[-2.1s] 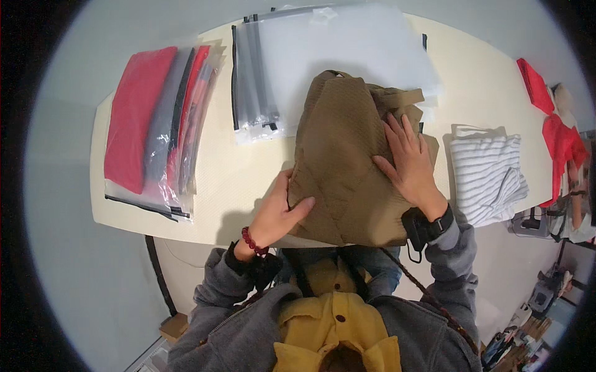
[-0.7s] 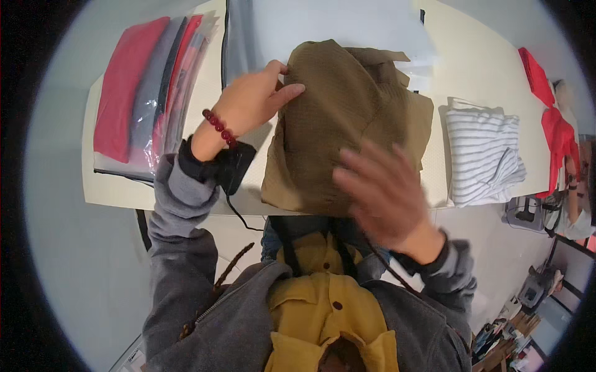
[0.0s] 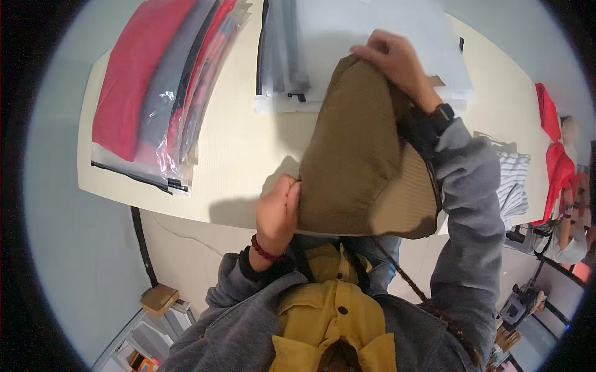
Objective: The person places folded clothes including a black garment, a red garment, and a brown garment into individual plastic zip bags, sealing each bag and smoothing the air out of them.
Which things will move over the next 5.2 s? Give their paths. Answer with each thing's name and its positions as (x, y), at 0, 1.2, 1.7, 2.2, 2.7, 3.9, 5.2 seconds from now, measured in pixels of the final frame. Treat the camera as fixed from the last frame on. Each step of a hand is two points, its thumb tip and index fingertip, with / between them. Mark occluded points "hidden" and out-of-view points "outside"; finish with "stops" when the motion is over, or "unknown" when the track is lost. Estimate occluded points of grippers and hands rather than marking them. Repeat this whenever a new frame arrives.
brown folded garment: (368, 153) (385, 154) (398, 186) (384, 182) (384, 183) (431, 171) (472, 190)
clear plastic bag with black zipper: (354, 39) (354, 39) (354, 39) (354, 39) (370, 29) (325, 74) (319, 112)
left hand: (295, 183)/(294, 188) (316, 166)/(300, 132) (364, 206)/(356, 176) (247, 39)/(271, 25) (235, 14)/(237, 3) (302, 152)/(320, 124) (450, 239)/(464, 204)
right hand: (354, 46)/(367, 51) (442, 190)/(450, 172) (431, 218)/(425, 201) (423, 213)/(422, 202) (421, 214)/(419, 204) (461, 200)/(468, 182) (460, 244)/(463, 208)

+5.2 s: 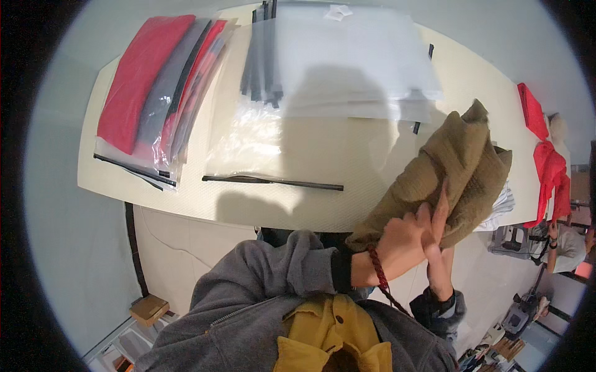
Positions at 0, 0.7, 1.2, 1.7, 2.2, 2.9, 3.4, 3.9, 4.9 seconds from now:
brown folded garment: (442, 181) (463, 217) (461, 219) (338, 235) (359, 239) (334, 113) (321, 138) (314, 134) (307, 138)
clear plastic bag with black zipper: (291, 116) (297, 121) (302, 130) (312, 119) (316, 125) (335, 101) (320, 106) (308, 109) (304, 117)
left hand: (425, 234)/(435, 196) (250, 185)/(262, 154) (265, 189)/(253, 187) (278, 180)/(279, 169) (345, 192)/(356, 176) (363, 212)/(397, 195) (284, 196)/(299, 171) (277, 194)/(280, 175) (291, 205)/(293, 200)
right hand: (433, 235)/(437, 202) (480, 213)/(467, 198) (479, 191)/(476, 168) (371, 249)/(366, 198) (370, 257)/(371, 229) (330, 136)/(355, 92) (366, 134)/(381, 105) (286, 174)/(268, 143) (292, 142)/(289, 100)

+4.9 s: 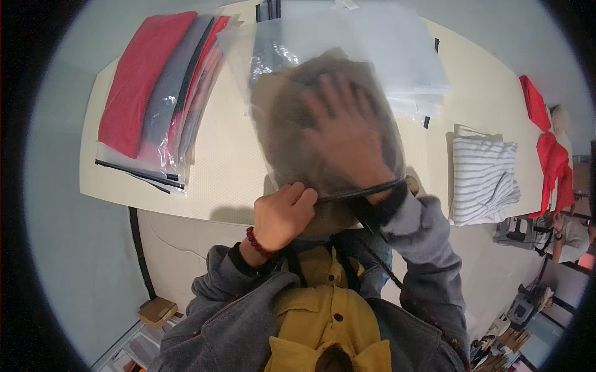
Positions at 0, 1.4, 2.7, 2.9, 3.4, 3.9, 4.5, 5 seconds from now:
brown folded garment: (321, 135) (328, 140) (314, 176) (328, 178) (335, 192) (318, 167) (353, 148) (336, 152)
clear plastic bag with black zipper: (319, 113) (313, 124) (308, 173) (319, 176) (323, 189) (321, 170) (354, 157) (338, 157)
left hand: (306, 204)/(309, 198) (323, 226)/(340, 216) (298, 106)/(305, 73) (296, 102)/(292, 98) (383, 141)/(396, 105) (430, 193)/(423, 183) (261, 121)/(265, 113) (259, 164)/(285, 152)
right hand: (305, 139)/(302, 96) (339, 203)/(343, 187) (368, 196)/(363, 178) (375, 202)/(372, 181) (371, 206)/(366, 187) (355, 225)/(354, 198) (377, 198)/(381, 179) (369, 194)/(373, 174)

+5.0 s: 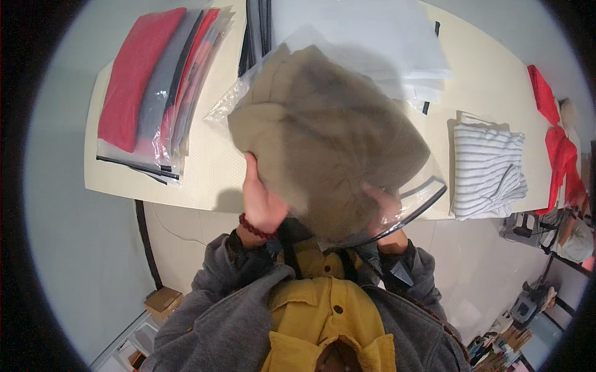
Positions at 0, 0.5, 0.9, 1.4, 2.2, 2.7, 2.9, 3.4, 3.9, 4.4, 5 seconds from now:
brown folded garment: (328, 139) (318, 133) (317, 142) (306, 143) (306, 142) (305, 140) (305, 140) (303, 153) stops
clear plastic bag with black zipper: (331, 144) (323, 140) (322, 148) (313, 154) (314, 152) (313, 151) (313, 148) (308, 161) stops
left hand: (249, 153)/(277, 140) (314, 199)/(327, 184) (277, 243)/(272, 243) (259, 68)/(248, 75) (235, 106)/(227, 89) (232, 112)/(225, 94) (227, 99)/(229, 100) (243, 101)/(233, 116) (236, 105)/(230, 97) (223, 112)/(227, 113) (218, 112)/(222, 120)
right hand: (362, 182)/(368, 162) (356, 173)/(362, 158) (369, 189)/(381, 210) (285, 195)/(273, 136) (309, 132)/(310, 89) (289, 126)/(293, 74) (294, 110)/(320, 61) (274, 206)/(246, 164) (280, 159)/(270, 121) (296, 124)/(297, 116) (289, 158)/(284, 114)

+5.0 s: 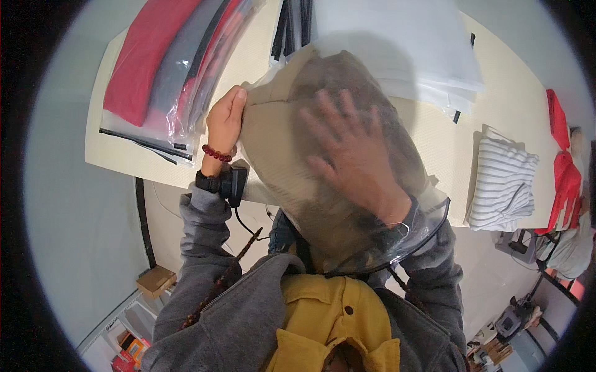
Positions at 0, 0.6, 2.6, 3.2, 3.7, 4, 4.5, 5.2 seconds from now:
brown folded garment: (331, 149) (333, 148) (346, 165) (345, 165) (353, 161) (348, 157) (340, 156) (337, 157)
clear plastic bag with black zipper: (335, 158) (338, 156) (349, 169) (349, 168) (357, 164) (352, 160) (345, 161) (343, 162)
left hand: (242, 91)/(245, 100) (242, 90)/(244, 94) (349, 118)/(371, 98) (380, 88)/(370, 85) (345, 119)/(365, 73) (320, 153)/(321, 90) (311, 151)/(301, 88) unknown
right hand: (319, 149)/(322, 102) (320, 119)/(321, 80) (362, 219)/(371, 183) (333, 234)/(323, 196) (358, 193)/(375, 141) (342, 189)/(346, 142) (334, 166)/(338, 115) (325, 165)/(346, 103)

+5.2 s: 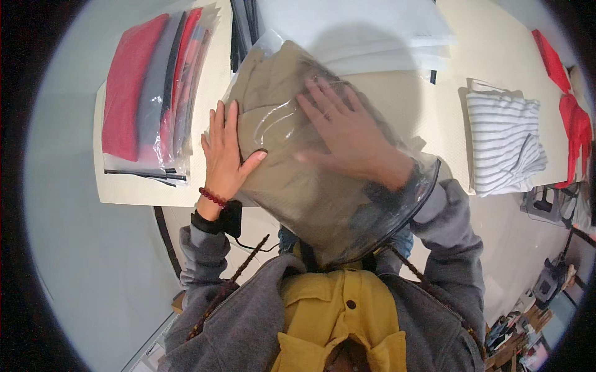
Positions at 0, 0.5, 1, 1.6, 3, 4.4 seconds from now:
brown folded garment: (309, 149) (309, 145) (319, 145) (322, 148) (335, 135) (324, 133)
clear plastic bag with black zipper: (317, 153) (316, 150) (324, 150) (331, 154) (343, 138) (334, 138)
right hand: (300, 159)/(306, 94) (334, 211)/(317, 167) (388, 198)/(397, 166) (443, 168)/(441, 151) (442, 113)/(447, 104) (391, 235)/(390, 235)

